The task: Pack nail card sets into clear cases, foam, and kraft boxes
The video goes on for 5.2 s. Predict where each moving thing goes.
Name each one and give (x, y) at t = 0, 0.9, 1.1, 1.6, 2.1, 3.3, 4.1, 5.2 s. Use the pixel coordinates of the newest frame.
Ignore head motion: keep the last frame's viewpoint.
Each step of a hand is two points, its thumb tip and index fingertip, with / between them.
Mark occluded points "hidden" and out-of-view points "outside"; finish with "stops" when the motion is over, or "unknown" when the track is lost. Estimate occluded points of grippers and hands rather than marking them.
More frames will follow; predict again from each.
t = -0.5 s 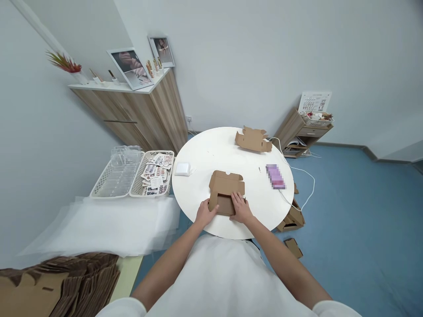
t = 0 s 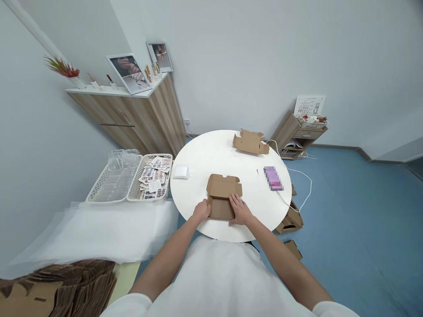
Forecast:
kraft cardboard mailer box: (223, 197) (222, 199) (224, 197) (225, 198) (226, 196) (232, 194) (239, 184) (239, 182)
left hand: (208, 205)/(208, 206) (218, 222)/(214, 195) (218, 222)/(213, 195) (221, 223)/(215, 197) (220, 217)/(211, 198) (218, 213)/(217, 207) (229, 203)/(224, 197) (184, 181)/(174, 175)
right hand: (229, 226)/(229, 197) (231, 221)/(234, 196) (242, 214)/(251, 200) (244, 213)/(240, 207) (241, 213)/(241, 210) (248, 210)/(248, 209) (254, 201)/(253, 199) (198, 184)/(201, 182)

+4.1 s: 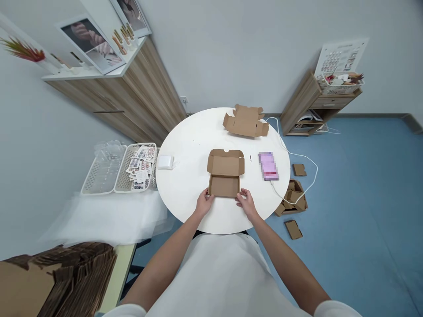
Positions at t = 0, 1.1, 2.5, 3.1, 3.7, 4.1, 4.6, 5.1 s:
white foam-wrapped packet: (165, 162) (161, 161) (199, 178) (221, 185) (216, 185) stops
left hand: (212, 195)/(210, 187) (166, 171)/(158, 165) (201, 182)/(201, 178) (218, 192)/(217, 182) (212, 185)/(210, 178) (200, 159)/(207, 165) (199, 159)/(210, 162) (195, 166)/(205, 167)
right hand: (239, 194)/(240, 190) (179, 176)/(185, 173) (212, 184)/(216, 180) (229, 189)/(229, 185) (234, 189)/(233, 186) (251, 167)/(246, 172) (240, 167)/(236, 160) (239, 176)/(236, 165)

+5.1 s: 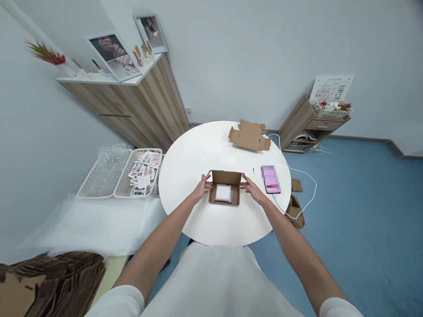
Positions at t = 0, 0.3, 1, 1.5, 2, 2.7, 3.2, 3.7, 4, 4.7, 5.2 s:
kraft cardboard mailer box: (225, 188) (224, 195) (221, 203) (217, 204) (214, 211) (213, 207) (213, 206) (219, 208) (219, 211) (221, 211) (293, 242)
left hand: (203, 175)/(211, 176) (204, 181)/(212, 185) (208, 212)/(207, 202) (205, 215)/(207, 203) (202, 211)/(201, 207) (201, 204)/(204, 196) (199, 201)/(202, 196) (206, 216)/(203, 207) (207, 216)/(204, 205) (210, 215)/(209, 203) (282, 245)/(281, 223)
right hand: (245, 188)/(242, 176) (248, 189)/(240, 185) (234, 218)/(236, 209) (229, 220)/(231, 209) (227, 210)/(228, 220) (226, 204)/(228, 214) (227, 212)/(228, 204) (229, 220)/(234, 215) (230, 225)/(237, 216) (232, 223)/(237, 210) (308, 259)/(313, 253)

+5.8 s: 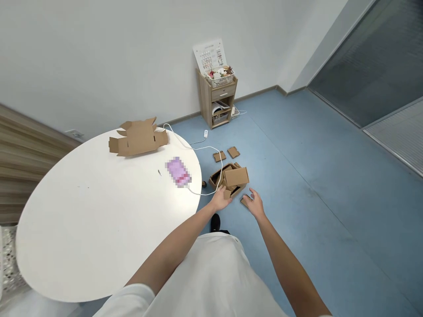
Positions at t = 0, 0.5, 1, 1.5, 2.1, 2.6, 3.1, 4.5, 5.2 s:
white card of pink press-on nails: outside outside outside outside outside outside outside (69, 252) (91, 255)
left hand: (233, 201)/(228, 186) (187, 229)/(186, 219) (75, 312)/(84, 291) outside outside outside unknown
right hand: (245, 197)/(250, 189) (217, 210)/(218, 205) (92, 283)/(104, 270) (43, 307)/(48, 301) outside unknown

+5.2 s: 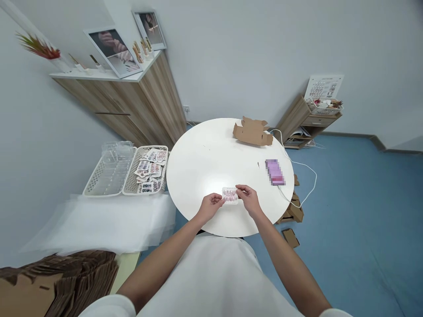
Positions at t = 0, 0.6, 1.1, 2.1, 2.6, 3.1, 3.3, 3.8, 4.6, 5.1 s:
white card of pink press-on nails: (230, 195) (224, 196) (216, 188) (182, 180) stops
left hand: (225, 201)/(224, 200) (217, 197)/(215, 192) (211, 195)/(209, 182) (178, 188)/(176, 178) (178, 189)/(175, 178) (177, 189)/(176, 177) (176, 189)/(176, 177) (176, 188)/(176, 177) (163, 215)/(163, 208) (115, 205)/(113, 197)
right hand: (238, 191)/(236, 187) (233, 196)/(234, 195) (221, 199)/(223, 182) (186, 184)/(187, 174) (185, 185)/(187, 176) (183, 186)/(188, 177) (183, 185)/(188, 177) (182, 187)/(187, 177) (184, 204)/(184, 196) (136, 196)/(134, 190)

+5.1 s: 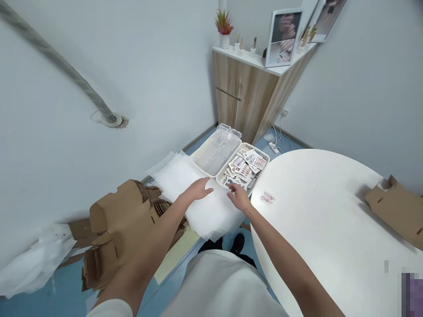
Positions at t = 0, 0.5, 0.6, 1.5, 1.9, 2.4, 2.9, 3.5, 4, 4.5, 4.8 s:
small clear plastic case: hidden (220, 158) (220, 158) (219, 157) (212, 169) (231, 190) (291, 262) (346, 311) (346, 301) (342, 298) (352, 301)
left hand: (213, 190)/(211, 179) (216, 163)/(217, 151) (217, 163)/(217, 151) (214, 162)/(215, 151) (208, 168)/(205, 159) (223, 193)/(225, 189) (294, 258)/(296, 249) (350, 302)/(336, 285) (343, 289)/(332, 273) (334, 289)/(326, 269) (334, 316)/(342, 268)
right hand: (230, 193)/(228, 185) (225, 162)/(225, 159) (226, 161)/(225, 159) (225, 161)/(226, 153) (219, 169)/(218, 165) (241, 196)/(239, 192) (305, 264)/(302, 251) outside (368, 316)/(360, 303) outside/(352, 309) outside/(364, 312)

